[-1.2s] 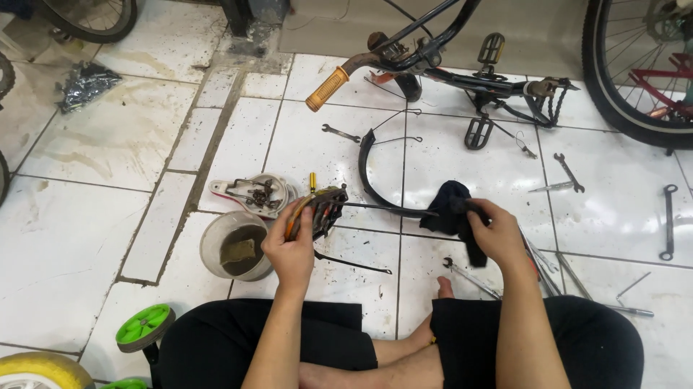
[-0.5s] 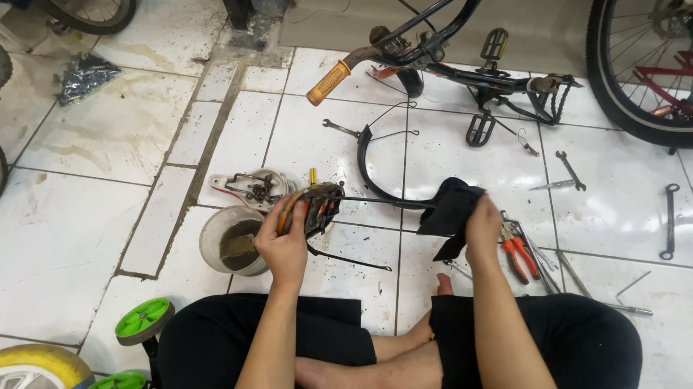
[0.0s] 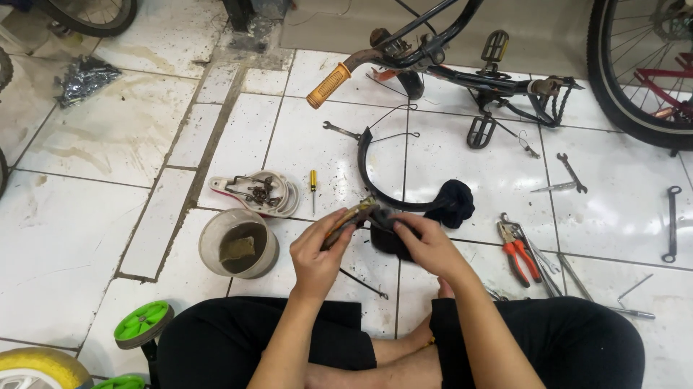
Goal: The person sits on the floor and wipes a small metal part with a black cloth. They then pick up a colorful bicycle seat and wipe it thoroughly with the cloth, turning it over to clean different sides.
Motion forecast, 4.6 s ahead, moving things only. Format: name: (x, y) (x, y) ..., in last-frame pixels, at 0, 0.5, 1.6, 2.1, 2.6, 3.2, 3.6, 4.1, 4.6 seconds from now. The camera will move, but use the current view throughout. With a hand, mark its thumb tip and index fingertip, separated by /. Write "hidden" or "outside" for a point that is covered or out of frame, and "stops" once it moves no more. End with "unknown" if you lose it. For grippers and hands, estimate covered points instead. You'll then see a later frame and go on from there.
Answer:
black wiping cloth: (390, 236) (389, 255) (374, 251) (381, 222) (342, 228) (339, 240) (457, 196) (419, 196) (428, 179)
left hand: (355, 224)/(344, 211) (358, 222)/(341, 207) (313, 205)/(324, 209) (285, 211)/(318, 204) (290, 221)/(330, 209) (288, 222)/(328, 212) (300, 208)/(314, 207) (319, 213)/(318, 206) (313, 211)/(313, 205)
right hand: (397, 226)/(388, 219) (382, 229)/(376, 235) (390, 246)/(382, 243) (365, 225)/(367, 201) (344, 225)/(325, 200) (352, 268)/(319, 252) (467, 185)/(470, 159) (414, 197)/(399, 176) (416, 202)/(397, 182)

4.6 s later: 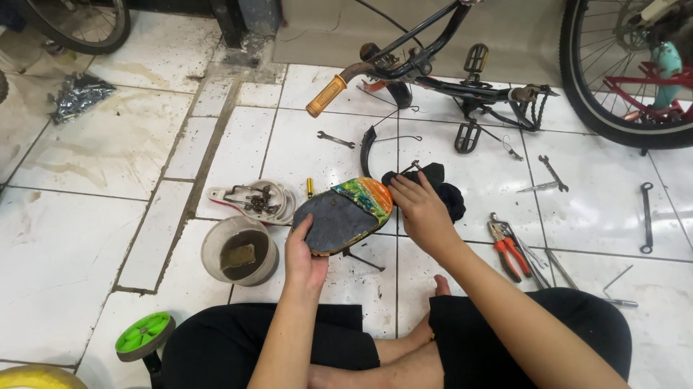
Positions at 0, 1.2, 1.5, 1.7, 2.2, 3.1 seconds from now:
black wiping cloth: (417, 180) (428, 192) (423, 196) (427, 201) (422, 197) (424, 191)
right hand: (407, 203)/(388, 185) (460, 171)/(443, 161) (422, 173)/(430, 165) (415, 175)/(425, 174) (432, 167)/(430, 175) (429, 183)/(432, 175)

